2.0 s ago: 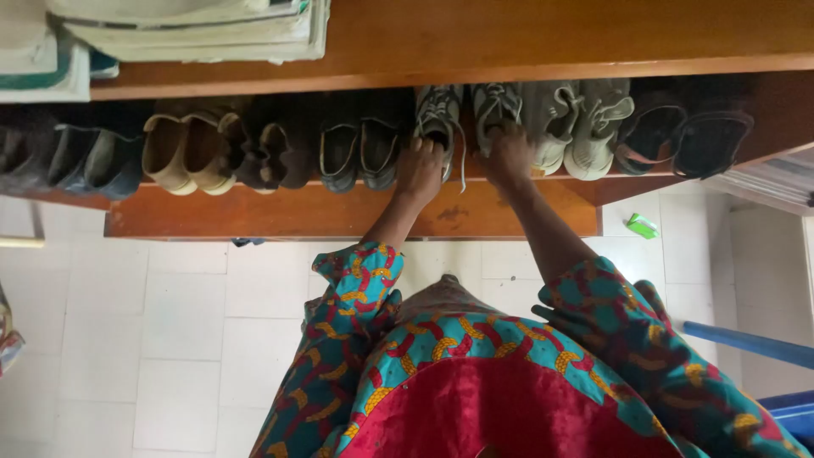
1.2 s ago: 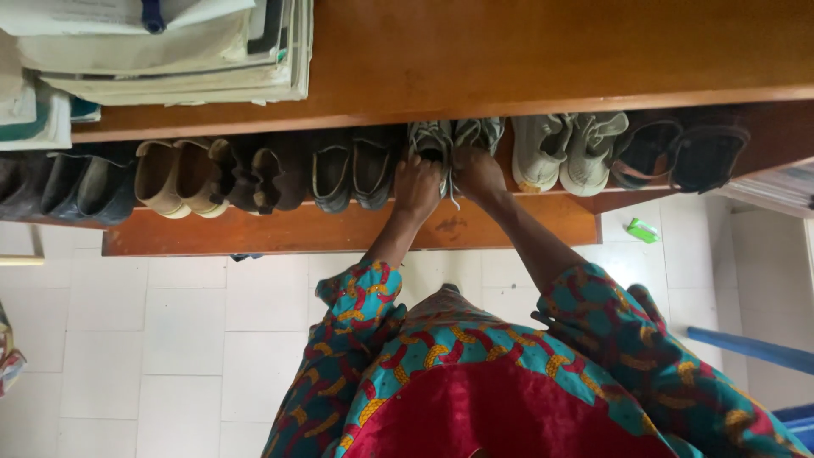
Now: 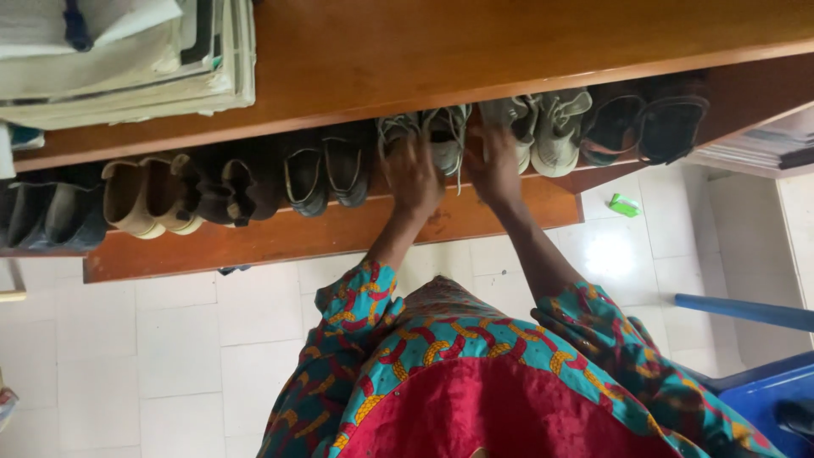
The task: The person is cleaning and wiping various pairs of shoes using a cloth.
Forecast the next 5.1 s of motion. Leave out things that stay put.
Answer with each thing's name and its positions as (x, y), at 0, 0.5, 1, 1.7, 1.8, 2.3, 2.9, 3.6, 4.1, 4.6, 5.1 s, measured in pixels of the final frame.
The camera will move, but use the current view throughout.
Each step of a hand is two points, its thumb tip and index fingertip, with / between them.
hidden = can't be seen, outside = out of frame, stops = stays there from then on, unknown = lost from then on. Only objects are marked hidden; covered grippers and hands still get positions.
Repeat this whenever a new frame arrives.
off-white sneaker with yellow heel patch: (514, 130) (520, 132) (500, 137) (511, 141) (514, 141) (514, 143) (523, 141) (509, 144) (517, 143) (516, 141) (498, 139)
off-white sneaker: (558, 132) (565, 121) (542, 132) (549, 136) (547, 138) (543, 140) (549, 140) (533, 142) (537, 144) (546, 137) (551, 136)
left hand: (431, 171)/(423, 129) (511, 160)/(513, 129) (484, 136)/(489, 137) (492, 147)/(493, 141) (494, 150)/(499, 143) (492, 146)/(497, 139) (505, 150)/(507, 144) (483, 152)/(486, 143) (494, 149)/(498, 141) (485, 147)/(494, 121) (455, 146)/(452, 115)
right hand: (465, 155)/(475, 129) (539, 142)/(584, 110) (533, 131)/(541, 119) (541, 125)/(549, 113) (539, 125)/(545, 113) (541, 121)/(548, 105) (537, 123)/(542, 99) (524, 121)/(532, 122) (528, 126)/(528, 113) (513, 157)/(549, 128) (497, 157)/(525, 123)

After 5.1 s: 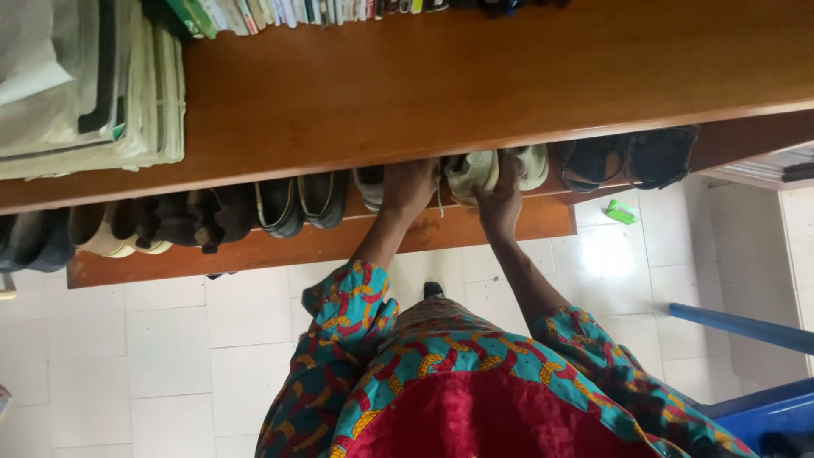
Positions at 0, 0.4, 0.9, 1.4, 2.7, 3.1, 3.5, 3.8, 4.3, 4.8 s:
dark shoe with reddish trim: (593, 162) (593, 162) (593, 162) (593, 162) (590, 158) (591, 160) (576, 162) (585, 162) (597, 163) (615, 158)
dark shoe with reddish trim: (660, 156) (660, 156) (660, 156) (660, 156) (660, 156) (660, 156) (660, 156) (660, 156) (663, 154) (639, 153)
left hand: (432, 171)/(429, 138) (432, 168)/(434, 136) (432, 163)/(430, 146) (433, 164)/(432, 142) (482, 180)/(481, 140) (517, 189)/(519, 137) (527, 182)/(532, 147) (529, 183)/(535, 146) (543, 188)/(551, 144) (610, 184)/(626, 119)
right hand: (476, 183)/(507, 147) (492, 165)/(498, 143) (495, 171)/(493, 156) (513, 165)/(525, 149) (560, 129)/(626, 117) (560, 136)/(567, 128) (547, 144)/(552, 135) (542, 149)/(554, 130) (636, 137)/(688, 121) (643, 144)/(658, 134)

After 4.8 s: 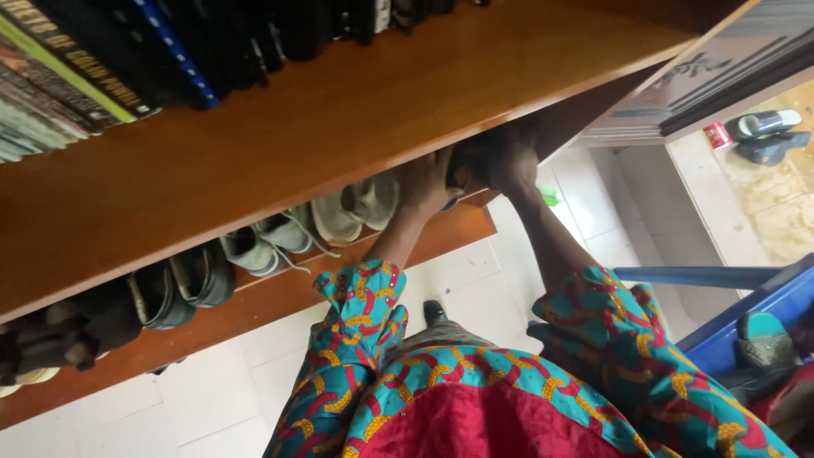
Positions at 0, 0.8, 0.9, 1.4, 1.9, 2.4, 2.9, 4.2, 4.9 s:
dark shoe with reddish trim: (455, 168) (454, 182) (455, 183) (450, 161) (441, 161) (441, 155) (444, 170) stops
dark shoe with reddish trim: (493, 153) (490, 173) (490, 172) (484, 151) (483, 142) (489, 139) (491, 161) stops
left hand: (462, 192)/(450, 132) (455, 138)/(443, 119) (457, 141)/(443, 120) (462, 182)/(441, 150) (450, 203)/(441, 176) (452, 196)/(445, 173) (458, 234)/(452, 184) (401, 434)/(404, 401) outside
right hand: (490, 145)/(501, 133) (486, 142)/(498, 140) (482, 147)/(498, 135) (466, 162)/(506, 125) (468, 161)/(503, 128) (466, 173)/(496, 141) (453, 222)/(455, 178) (408, 433)/(398, 388) outside

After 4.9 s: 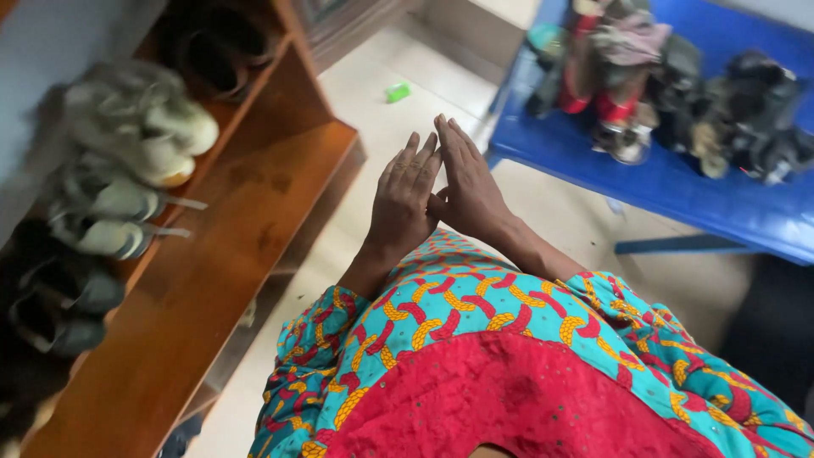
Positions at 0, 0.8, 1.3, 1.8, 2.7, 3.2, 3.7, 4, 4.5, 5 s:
pinkish-grey cloth: (630, 41) (630, 41) (630, 41) (630, 41) (630, 41) (620, 40) (651, 65) (648, 73) (666, 115) (776, 119)
left hand: (444, 189)/(439, 147) (594, 188)/(615, 141) (593, 135)/(624, 98) (596, 121)/(637, 75) (612, 101)/(615, 66) (615, 100)/(616, 66) (666, 67)/(669, 38) (645, 73)/(660, 57) (662, 90)/(671, 71) (717, 70)/(730, 58)
right hand: (433, 197)/(441, 120) (579, 183)/(621, 119) (584, 132)/(625, 71) (595, 112)/(639, 57) (610, 75)/(634, 25) (625, 70)/(634, 61) (669, 63)/(667, 60) (674, 62)/(674, 49) (679, 110)/(687, 100) (774, 117)/(800, 112)

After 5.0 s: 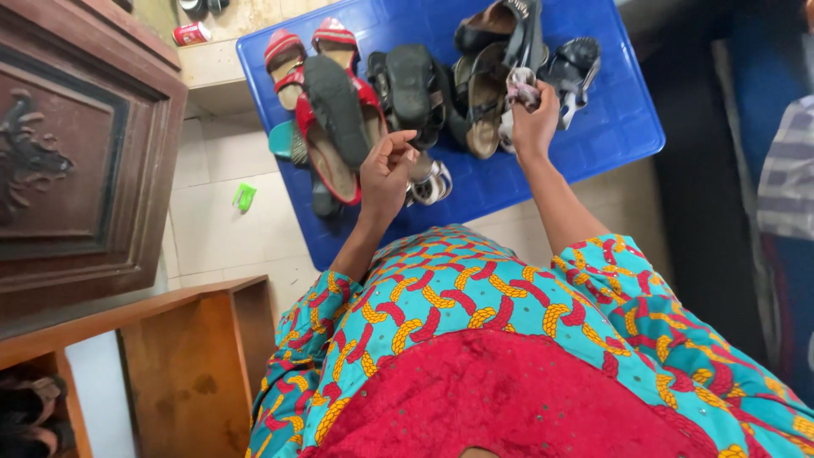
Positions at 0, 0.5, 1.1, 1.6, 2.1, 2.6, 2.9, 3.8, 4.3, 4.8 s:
pinkish-grey cloth: (521, 89) (521, 89) (514, 101) (398, 206) (337, 140) (304, 295) (316, 189) (276, 128) (320, 135) (286, 186)
black buckled slide sandal: (525, 45) (521, 49) (446, 62) (363, 106) (349, 169) (286, 173) (314, 156) (316, 156) (305, 142) (319, 160)
left hand: (412, 152)/(413, 134) (444, 129)/(438, 114) (467, 103)/(460, 86) (349, 169)/(363, 155) (312, 257)/(332, 239) (250, 277)/(284, 255) (279, 258)/(303, 236) (315, 258)/(264, 239) (297, 262)/(244, 244) (319, 261)/(271, 242)
right hand: (514, 99)/(531, 81) (504, 110)/(537, 89) (500, 136)/(486, 105) (389, 223)/(397, 203) (326, 166)/(329, 167) (315, 330)/(302, 325) (318, 225)/(311, 226) (282, 185)/(266, 176) (327, 185)/(305, 192) (290, 240)/(280, 252)

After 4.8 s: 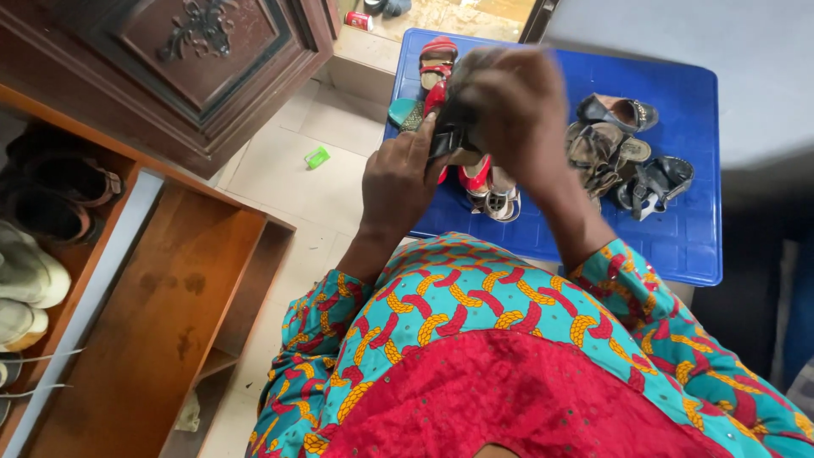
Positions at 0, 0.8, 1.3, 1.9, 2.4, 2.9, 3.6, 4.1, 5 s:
pinkish-grey cloth: (476, 74) (478, 119) (482, 98) (456, 151) (415, 148) (415, 155) (437, 118) (443, 138) (429, 112)
black buckled slide sandal: (455, 114) (462, 99) (457, 94) (432, 86) (389, 76) (367, 89) (397, 90) (390, 74) (386, 88)
left hand: (447, 156)/(431, 113) (445, 155)/(424, 117) (443, 147)/(419, 110) (423, 125)/(417, 109) (378, 108)/(395, 96) (361, 111)/(386, 109) (397, 119)/(398, 106) (382, 119)/(382, 84) (401, 127)/(394, 92)
right hand: (473, 97)/(474, 90) (484, 121)/(484, 109) (497, 104)/(499, 89) (460, 144)/(460, 133) (420, 197)/(422, 169) (426, 176)/(433, 164) (438, 144)/(436, 122) (448, 149)/(437, 127) (431, 154)/(427, 146)

